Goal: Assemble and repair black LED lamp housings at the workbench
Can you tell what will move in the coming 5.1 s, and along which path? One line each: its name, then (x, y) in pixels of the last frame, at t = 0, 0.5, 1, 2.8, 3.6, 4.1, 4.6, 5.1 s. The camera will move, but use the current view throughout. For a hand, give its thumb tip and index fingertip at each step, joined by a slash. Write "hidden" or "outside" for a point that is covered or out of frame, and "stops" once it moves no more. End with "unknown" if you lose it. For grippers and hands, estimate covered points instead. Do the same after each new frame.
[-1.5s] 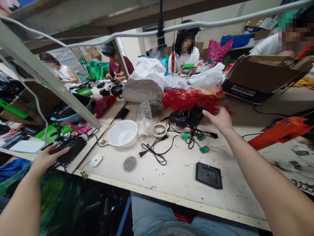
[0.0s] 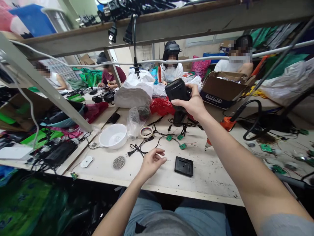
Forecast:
black cylindrical lamp housing: (178, 92) (172, 108) (181, 118) (173, 134) (177, 130) stops
white LED board: (87, 162) (87, 162) (87, 162) (55, 181) (182, 139) (187, 161) (193, 165) (191, 160)
small circuit board with motor: hidden hidden hidden hidden (161, 173) (169, 182) (177, 183) (181, 180)
left hand: (167, 157)/(164, 152) (177, 124)/(181, 126) (172, 129)/(168, 127) (52, 172)/(65, 176) (189, 145)/(182, 146) (189, 165)/(184, 155) (193, 169)/(190, 160) (159, 210)/(161, 202)
right hand: (172, 100)/(183, 86) (166, 117)/(175, 103) (174, 125)/(184, 113) (169, 143)/(170, 136) (162, 169)/(154, 172) (161, 187)/(163, 178) (172, 183)/(172, 178) (177, 172)/(175, 178)

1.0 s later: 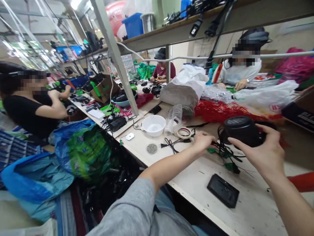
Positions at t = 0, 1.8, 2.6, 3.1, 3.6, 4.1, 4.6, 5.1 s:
black cylindrical lamp housing: (243, 132) (222, 146) (229, 145) stops
white LED board: (130, 136) (116, 139) (260, 158) (236, 187) (243, 195) (248, 189) stops
small circuit board with motor: hidden hidden (202, 179) (198, 193) (208, 201) (217, 201) (212, 200) (200, 186)
black power cord: hidden hidden (185, 188) hidden hidden hidden (168, 199) (173, 154)
left hand: (222, 140)/(216, 136) (116, 133)/(120, 138) (262, 170)/(242, 165) (234, 193)/(229, 177) (239, 200)/(236, 187) (177, 209)/(181, 204) (167, 199)/(162, 202) (168, 150)/(168, 152)
right hand: (230, 136)/(253, 127) (215, 154)/(218, 146) (207, 176)/(192, 173) (188, 192)/(192, 185) (202, 196)/(203, 191) (215, 189)/(207, 194) (214, 188)/(204, 191) (202, 182)/(196, 181)

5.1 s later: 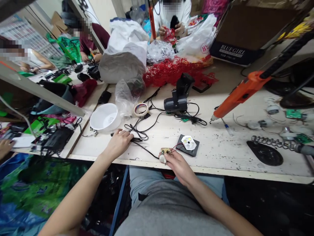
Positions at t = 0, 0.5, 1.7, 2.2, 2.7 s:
black power cord: (135, 140) (129, 139) stops
soldering iron: (307, 150) (307, 150) outside (253, 198) (209, 191)
left hand: (130, 138)/(132, 140) (152, 148)/(156, 143) (181, 154)/(180, 158) stops
right hand: (163, 152)/(162, 151) (175, 158)/(172, 157) outside (221, 188)/(230, 187) (198, 176)/(199, 178)

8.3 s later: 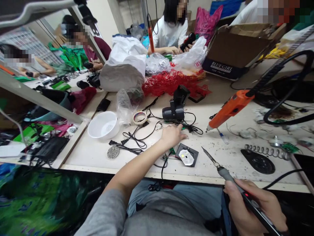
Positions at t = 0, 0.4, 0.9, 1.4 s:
white LED board with wires: hidden (166, 132) (159, 139) (161, 138)
soldering iron: (238, 189) (227, 182) (186, 165) (184, 168)
left hand: (186, 136)/(179, 130) (164, 131)/(166, 129) (158, 140)/(158, 136) (159, 139)/(159, 136)
right hand: (222, 177)/(233, 180) (214, 172)/(220, 171) (176, 158)/(178, 158) (175, 159)/(175, 159)

